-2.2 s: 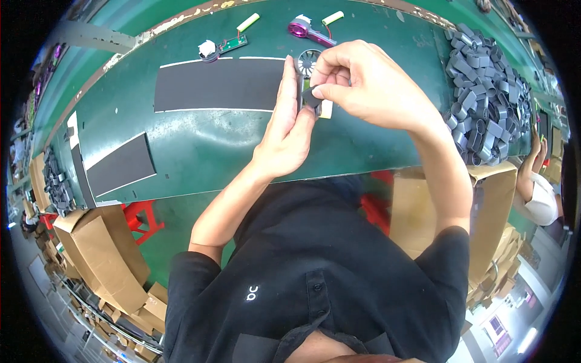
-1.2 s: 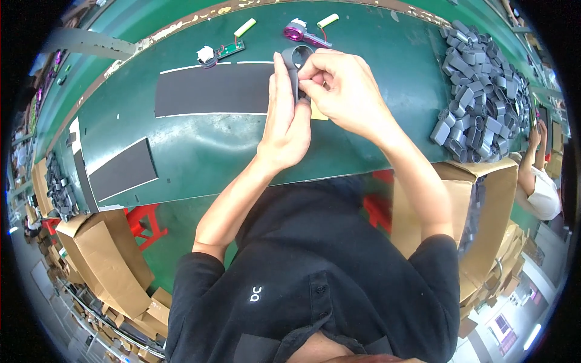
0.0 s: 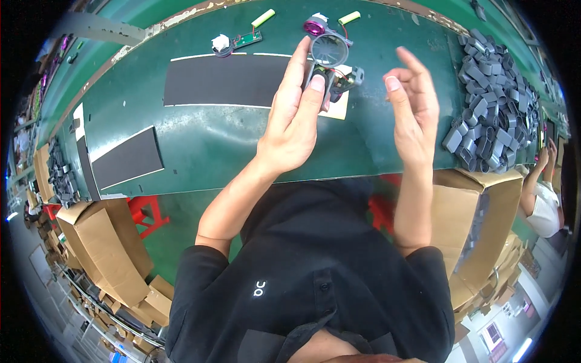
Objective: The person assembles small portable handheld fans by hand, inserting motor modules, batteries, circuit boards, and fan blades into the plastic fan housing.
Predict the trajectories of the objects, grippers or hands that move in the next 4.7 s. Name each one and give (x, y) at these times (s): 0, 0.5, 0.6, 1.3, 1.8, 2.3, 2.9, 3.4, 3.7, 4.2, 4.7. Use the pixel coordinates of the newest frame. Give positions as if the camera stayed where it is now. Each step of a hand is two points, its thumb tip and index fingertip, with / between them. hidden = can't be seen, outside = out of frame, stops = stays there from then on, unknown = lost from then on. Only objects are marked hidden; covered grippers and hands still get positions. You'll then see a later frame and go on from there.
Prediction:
grey plastic fan housing: (325, 65) (320, 78) (316, 77) (320, 76) (324, 79) (352, 103) (350, 108) (254, 36) (254, 17) (270, 13) outside
magenta fan motor module with battery: (347, 82) (350, 85) (357, 81) (346, 83) (350, 82) (372, 113) (362, 122) (257, 26) (259, 7) (274, 2) outside
left hand: (321, 79)/(309, 40) (320, 91)/(315, 60) (314, 93)/(304, 60) (323, 93)/(315, 55) (330, 95)/(318, 50) (352, 119)/(350, 73) (356, 129)/(349, 96) (261, 46)/(258, 29) (260, 26)/(259, 13) (280, 24)/(275, 11) outside
right hand: (388, 79)/(397, 52) (365, 77)/(347, 74) (374, 78)/(363, 65) (348, 93)/(357, 68) (352, 87)/(358, 65) (365, 65)/(350, 61) (354, 61)/(363, 80) (403, 40)/(385, 50) (370, 37)/(370, 45) (344, 30)/(346, 31) (360, 29)/(368, 15)

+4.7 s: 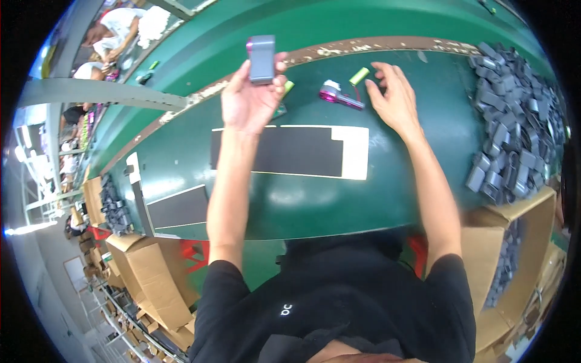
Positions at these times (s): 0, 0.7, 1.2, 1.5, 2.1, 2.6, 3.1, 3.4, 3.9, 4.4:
grey plastic fan housing: (263, 59) (243, 17) outside outside hidden hidden hidden hidden hidden hidden
magenta fan motor module with battery: (250, 53) (251, 15) outside outside hidden hidden hidden hidden hidden hidden
grey plastic fan housing: (478, 172) (478, 172) (478, 172) (478, 172) (461, 134) (301, 129) (306, 134) (316, 138) (330, 145) (335, 156)
magenta fan motor module with battery: (339, 96) (339, 96) (323, 86) (343, 84) (385, 81) (404, 108) (409, 111) (410, 109) (391, 147) (386, 143)
left hand: (245, 60)/(279, 53) (253, 21)/(236, 27) outside (477, 132)/(481, 120) (452, 133)/(451, 108) (289, 120)/(308, 115) (295, 124)/(318, 121) (304, 129)/(328, 128) (305, 134)/(343, 129) (331, 160)/(348, 131)
right hand: (370, 82)/(375, 65) (373, 81)/(377, 77) (318, 119)/(319, 86) (329, 108)/(336, 100) (374, 76)/(383, 63) (402, 92)/(409, 86) (413, 119)/(410, 90) (424, 121)/(417, 95) (416, 133)/(403, 114) (403, 132)/(397, 110)

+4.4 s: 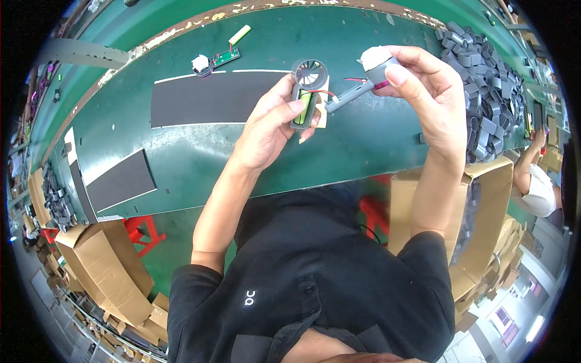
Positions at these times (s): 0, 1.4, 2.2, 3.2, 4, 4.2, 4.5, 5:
grey plastic fan housing: (307, 92) (271, 88) (242, 88) (289, 90) (294, 90) (295, 87) (293, 81) (294, 79)
magenta fan motor module with battery: (369, 78) (316, 92) (268, 93) hidden hidden hidden hidden hidden
small black foam pad: hidden (302, 94) (302, 94) (294, 120) (301, 115) (299, 112) (296, 106) hidden
left hand: (300, 97)/(315, 73) (272, 93)/(276, 67) (249, 101)/(245, 71) (284, 124)/(265, 66) (304, 135)/(272, 67) (308, 126)/(272, 67) (306, 114)/(267, 62) (300, 104)/(275, 61)
right hand: (387, 69)/(378, 51) (331, 78)/(324, 70) (298, 100)/(303, 88) (311, 113)/(316, 110) (314, 101)/(319, 102) (311, 100)/(315, 96) (306, 99)/(306, 93) (302, 95)/(302, 89)

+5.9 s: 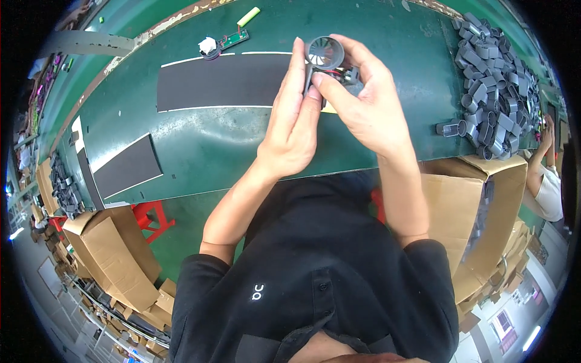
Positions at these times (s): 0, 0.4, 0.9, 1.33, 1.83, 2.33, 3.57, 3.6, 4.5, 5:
grey plastic fan housing: (320, 66) (317, 69) (310, 74) (303, 66) (302, 72) (305, 75) (338, 103) (337, 103) (294, 60) (185, 49)
magenta fan motor module with battery: (350, 78) (341, 81) (339, 92) (332, 76) (334, 70) (334, 70) (344, 118) (344, 117) (275, 55) (163, 50)
left hand: (311, 89)/(295, 44) (307, 89)/(298, 44) (298, 93)/(292, 37) (293, 74)/(283, 40) (312, 91)/(299, 48) (316, 96)/(300, 46) (346, 125)/(337, 92) (344, 123)/(334, 90) (290, 75)/(311, 62) (193, 53)/(189, 38)
right hand: (318, 80)/(326, 45) (309, 78)/(318, 52) (340, 65)/(310, 95) (339, 80)/(339, 44) (326, 76)/(335, 50) (330, 75)/(329, 53) (349, 34)/(346, 76) (347, 32)/(346, 76) (352, 12)/(342, 24) (348, 14)/(343, 27)

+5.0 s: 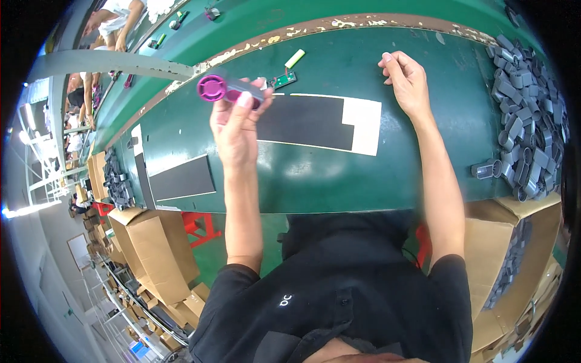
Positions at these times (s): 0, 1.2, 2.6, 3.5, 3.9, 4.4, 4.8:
grey plastic fan housing: (238, 91) (282, 3) hidden hidden hidden hidden hidden
magenta fan motor module with battery: (219, 90) (292, 0) hidden hidden hidden hidden hidden
grey plastic fan housing: (487, 170) (487, 170) (352, 99) (338, 114) (336, 115) stops
magenta fan motor module with battery: (279, 83) (383, 42) (374, 46) (352, 92) (354, 88) (363, 86) (359, 95)
left hand: (245, 96)/(242, 80) (297, 8)/(289, 16) (369, 114)/(357, 76) (306, 100)/(341, 88) (328, 126)/(336, 86) (334, 136)/(318, 85) (332, 128)/(315, 80)
right hand: (384, 55)/(381, 67) (384, 40)/(393, 35) (377, 50)/(381, 35) (378, 100)/(348, 57) (406, 112)/(398, 55) (381, 102)/(374, 47) (376, 97)/(382, 63)

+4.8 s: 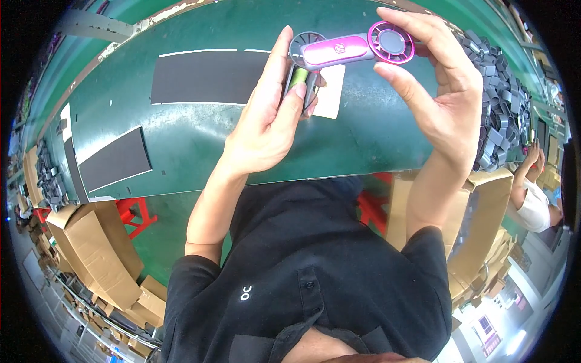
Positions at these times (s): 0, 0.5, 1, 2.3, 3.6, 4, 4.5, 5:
grey plastic fan housing: (303, 71) (301, 73) (270, 75) (276, 72) (309, 78) (311, 79) (311, 77) (307, 74)
magenta fan motor module with battery: (361, 47) (346, 57) (299, 67) (297, 64) hidden hidden hidden hidden
small black foam pad: hidden hidden (304, 96) (321, 98) (304, 109) (318, 108) (318, 103) (314, 102)
left hand: (304, 84)/(289, 31) (303, 80)/(301, 38) (262, 83)/(278, 51) (278, 86)/(260, 46) (308, 120)/(286, 47) (308, 120)/(287, 48) (309, 116)/(289, 44) (308, 117)/(288, 43)
right hand: (378, 53)/(386, 23) (366, 80)/(366, 31) (331, 95)/(335, 70) (324, 104)/(332, 98) (325, 99)/(329, 97) (334, 100)/(340, 99) (330, 88)/(336, 83) (324, 96)/(326, 87)

